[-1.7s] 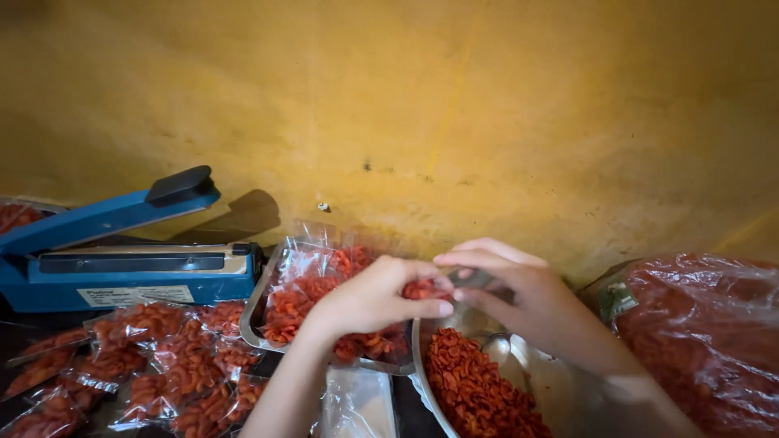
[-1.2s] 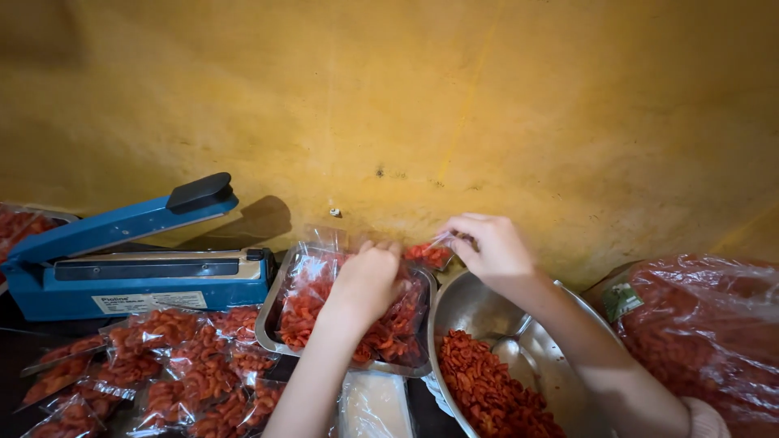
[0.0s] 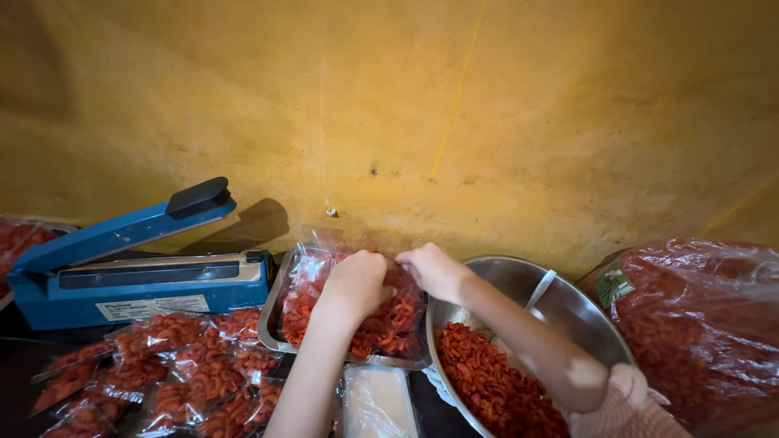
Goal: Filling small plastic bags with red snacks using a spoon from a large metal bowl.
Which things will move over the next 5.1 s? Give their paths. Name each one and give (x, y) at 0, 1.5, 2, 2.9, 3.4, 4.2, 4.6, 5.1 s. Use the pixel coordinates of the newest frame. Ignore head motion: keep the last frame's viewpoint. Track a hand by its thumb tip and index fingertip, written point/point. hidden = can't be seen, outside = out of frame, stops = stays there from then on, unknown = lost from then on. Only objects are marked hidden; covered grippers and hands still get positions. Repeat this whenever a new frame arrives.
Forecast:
small clear plastic bag: hidden (373, 405) (375, 419) (378, 421) outside (501, 329) (513, 310) (505, 307)
left hand: (390, 292)/(382, 282) outside/(364, 426) outside outside (351, 433)/(353, 426) (499, 333)/(504, 329) (512, 312)/(511, 308) (502, 314)/(503, 314)
right hand: (409, 274)/(399, 277) outside/(384, 434) outside outside outside (528, 329)/(514, 322) (537, 318)/(526, 296) (565, 312)/(549, 283)

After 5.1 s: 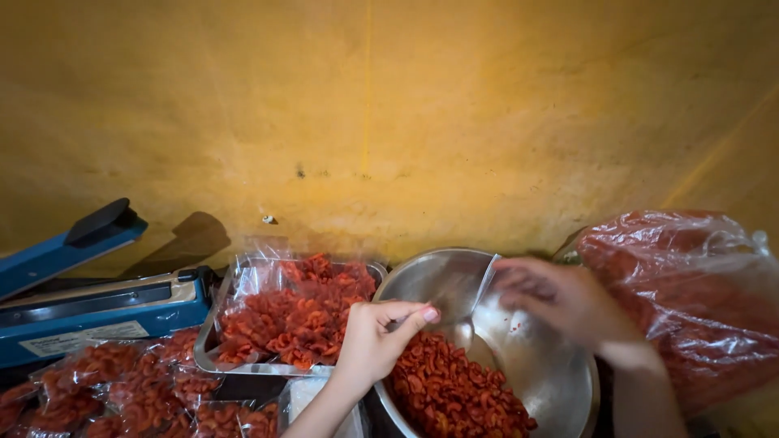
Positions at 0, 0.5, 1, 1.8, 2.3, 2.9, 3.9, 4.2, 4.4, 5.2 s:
small clear plastic bag: (441, 304) (445, 296) (440, 306) (428, 296) (433, 308) (435, 311) (429, 298) (431, 302) (433, 307) (423, 307)
metal spoon: (476, 304) (476, 304) (479, 301) (498, 300) (496, 324) (489, 328) (536, 272) (528, 273) (526, 273) (490, 281)
left hand: (433, 313)/(437, 312) (424, 310)/(426, 301) (430, 316)/(431, 309) (422, 308)/(416, 298) (428, 320)/(429, 299) (430, 312)/(437, 313) (422, 310)/(426, 303) (425, 313)/(427, 306) (426, 316)/(428, 307) (426, 314)/(432, 301)
right hand: (504, 303)/(491, 273) (506, 264)/(499, 245) (502, 265)/(500, 258) (503, 260)/(497, 280) (491, 284)/(490, 299) (492, 284)/(490, 300) (584, 228)/(573, 237) (576, 229)/(563, 237) (575, 231)/(562, 238) (536, 281)/(522, 270)

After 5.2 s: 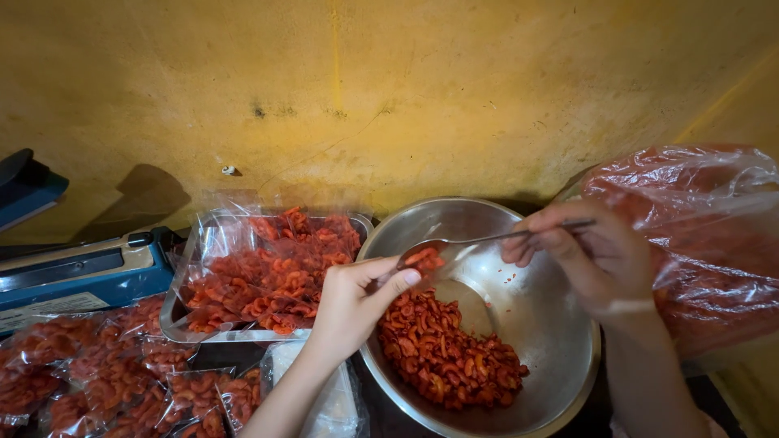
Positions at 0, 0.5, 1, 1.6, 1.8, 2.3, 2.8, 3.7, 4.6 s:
metal spoon: (489, 238) (483, 250) (518, 244) (478, 268) (478, 268) (480, 266) (479, 267) (539, 211) (508, 231)
left hand: (415, 277)/(422, 261) (424, 294)/(424, 260) (416, 283)/(414, 257) (419, 286)/(416, 257) (416, 285)/(415, 257) (412, 289)/(413, 258) (411, 288)/(414, 261) (414, 289)/(414, 256) (420, 296)/(414, 255)
right hand: (547, 238)/(530, 226) (546, 256)/(529, 251) (550, 188)/(537, 203) (494, 227)/(489, 245) (497, 225)/(490, 243) (501, 218)/(493, 235) (501, 219)/(491, 236) (622, 162)/(609, 171) (567, 229)/(561, 218)

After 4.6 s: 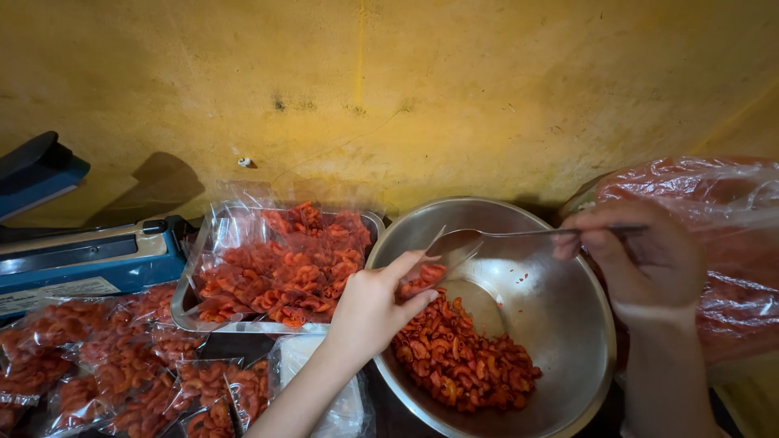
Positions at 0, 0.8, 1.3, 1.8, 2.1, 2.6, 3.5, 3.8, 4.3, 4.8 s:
small clear plastic bag: (427, 271) (424, 281) (427, 279) (426, 281) (427, 282) (426, 289) (425, 292) (426, 293) (429, 295) (430, 300)
metal spoon: (526, 234) (532, 261) (539, 261) (524, 268) (498, 270) (488, 276) (489, 284) (489, 284) (511, 279) (492, 290)
left hand: (432, 295)/(427, 254) (436, 299)/(439, 258) (431, 296)/(439, 259) (437, 297)/(440, 259) (438, 301)/(440, 261) (437, 303)/(444, 263) (446, 310)/(449, 268) (450, 314)/(447, 266) (455, 324)/(448, 266) (450, 325)/(448, 270)
right hand: (587, 234)/(581, 223) (601, 263)/(579, 254) (623, 275)/(608, 259) (606, 279)/(578, 269) (561, 280)/(541, 271) (561, 283)/(539, 277) (567, 297)/(545, 284) (558, 294)/(537, 286) (592, 284)/(567, 272) (545, 299)/(521, 299)

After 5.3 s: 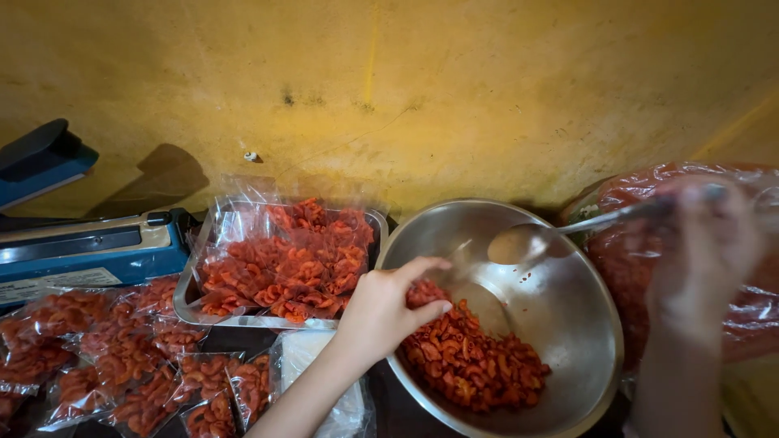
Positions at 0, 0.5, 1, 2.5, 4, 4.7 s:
small clear plastic bag: (430, 287) (429, 276) (420, 262) (421, 276) (429, 279) (427, 279)
metal spoon: (582, 225) (578, 209) (506, 261) (514, 223) (541, 233) (526, 249)
left hand: (447, 306)/(450, 267) (441, 297)/(435, 259) (437, 280)/(422, 264) (447, 301)/(436, 252) (446, 312)/(441, 268) (446, 302)/(437, 263)
right hand: (684, 184)/(672, 195) (647, 168)/(628, 183) (529, 231)/(517, 240) (577, 182)/(560, 186) (638, 216)/(610, 216) (617, 250)/(582, 247)

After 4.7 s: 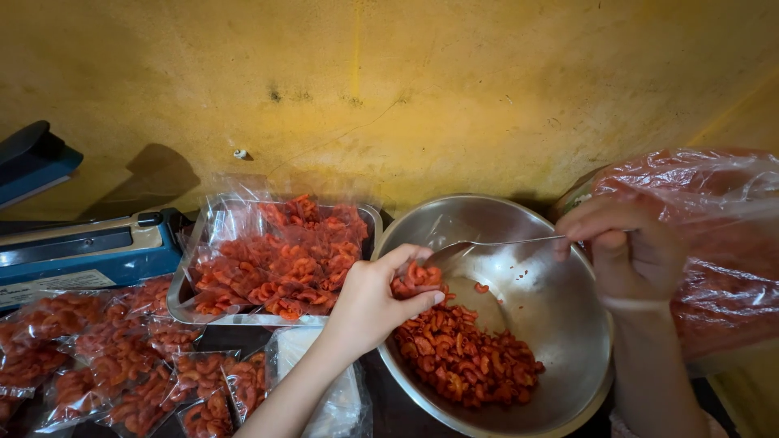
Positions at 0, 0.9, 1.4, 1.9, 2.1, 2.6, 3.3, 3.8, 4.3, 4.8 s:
small clear plastic bag: (421, 274) (422, 272) (422, 275) (420, 273) (418, 275) (423, 285) (421, 279) (409, 263) stops
metal spoon: (519, 241) (519, 236) (509, 249) (487, 257) (496, 249) (509, 263) (513, 256) (553, 230) (515, 241) (501, 257)
left hand: (440, 296)/(431, 257) (444, 298)/(433, 274) (445, 303)/(438, 279) (444, 300)/(441, 273) (445, 300)/(436, 277) (448, 313)/(442, 282) (444, 316)/(446, 273) (431, 301)/(434, 248) (432, 295)/(431, 241) (429, 299)/(428, 241)
right hand: (609, 240)/(574, 238) (644, 219)/(614, 235) (618, 228)/(590, 241) (582, 265)/(542, 257) (605, 254)/(571, 253) (619, 249)/(584, 246) (618, 243)/(590, 244) (614, 163)/(589, 181) (535, 203)/(524, 217) (521, 213)/(511, 215)

